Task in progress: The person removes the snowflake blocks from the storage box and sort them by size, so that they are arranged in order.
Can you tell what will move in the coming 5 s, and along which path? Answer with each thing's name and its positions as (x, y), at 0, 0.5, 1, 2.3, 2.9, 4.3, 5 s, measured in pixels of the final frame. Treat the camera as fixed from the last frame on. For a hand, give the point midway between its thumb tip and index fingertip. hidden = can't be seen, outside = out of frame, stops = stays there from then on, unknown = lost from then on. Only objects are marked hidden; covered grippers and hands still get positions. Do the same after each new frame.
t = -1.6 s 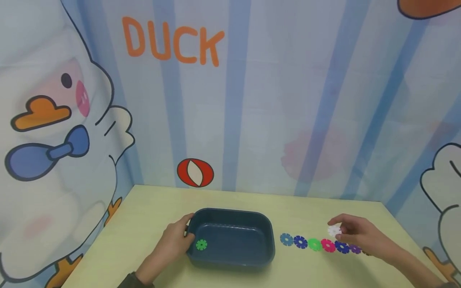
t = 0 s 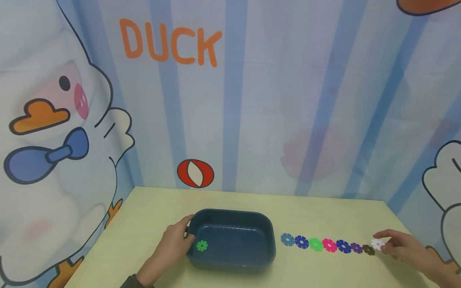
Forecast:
green snowflake block: (202, 246) (202, 246) (202, 246) (202, 246) (202, 246) (202, 244) (215, 235)
right hand: (365, 235) (369, 242) (364, 232) (263, 210) (236, 213) (204, 237) (213, 229)

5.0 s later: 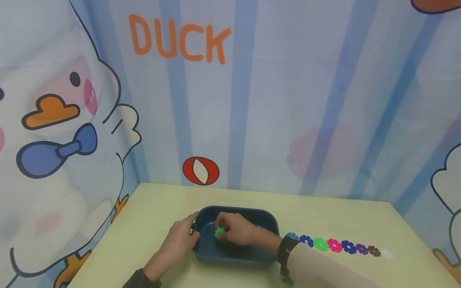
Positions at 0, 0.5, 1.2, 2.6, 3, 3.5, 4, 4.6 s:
green snowflake block: (220, 233) (236, 231) (264, 222) (315, 228) (329, 232) (352, 233) (371, 235) (394, 246)
right hand: (218, 227) (234, 224) (260, 217) (307, 221) (320, 225) (340, 225) (359, 226) (385, 238)

